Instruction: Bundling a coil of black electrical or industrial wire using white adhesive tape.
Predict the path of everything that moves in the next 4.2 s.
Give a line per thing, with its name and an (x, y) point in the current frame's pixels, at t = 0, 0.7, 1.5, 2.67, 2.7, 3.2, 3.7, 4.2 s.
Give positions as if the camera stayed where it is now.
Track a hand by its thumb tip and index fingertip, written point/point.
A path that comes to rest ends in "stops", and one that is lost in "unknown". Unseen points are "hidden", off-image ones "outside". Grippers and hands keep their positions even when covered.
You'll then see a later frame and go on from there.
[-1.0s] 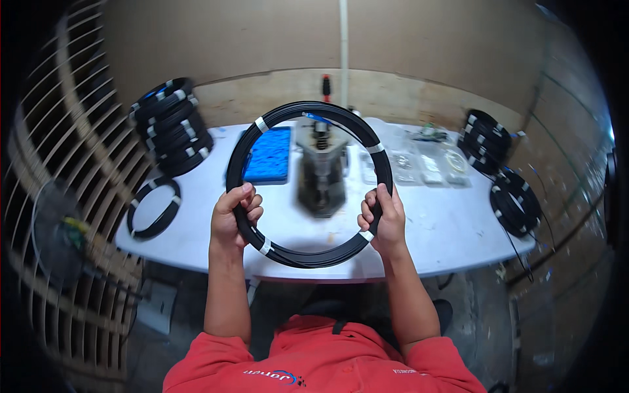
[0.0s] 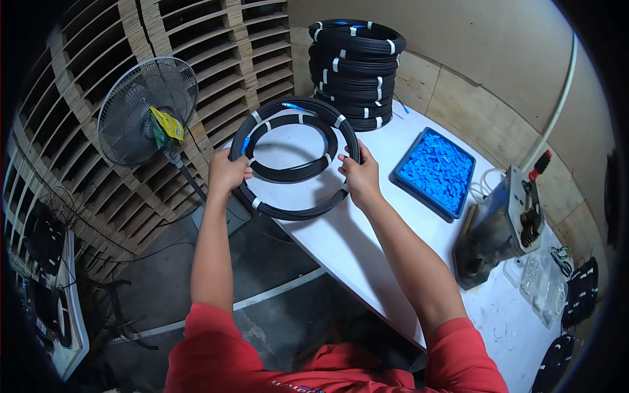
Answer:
black wire coil with white tape bands: (295, 158) (290, 142) (290, 141) (290, 143) (290, 144) (288, 142) (293, 141) (293, 141)
left hand: (245, 157)/(246, 157) (249, 140)/(249, 136) (249, 144)/(248, 144) (251, 142)/(246, 139) (251, 142)/(247, 140) (252, 141)/(246, 137) (308, 119)/(294, 100) (583, 290)/(601, 266)
right hand: (345, 160)/(354, 140) (333, 130)/(338, 119) (330, 130)/(339, 122) (331, 132)/(338, 119) (330, 132)/(337, 118) (330, 131)/(337, 117) (365, 154)/(373, 138) unknown

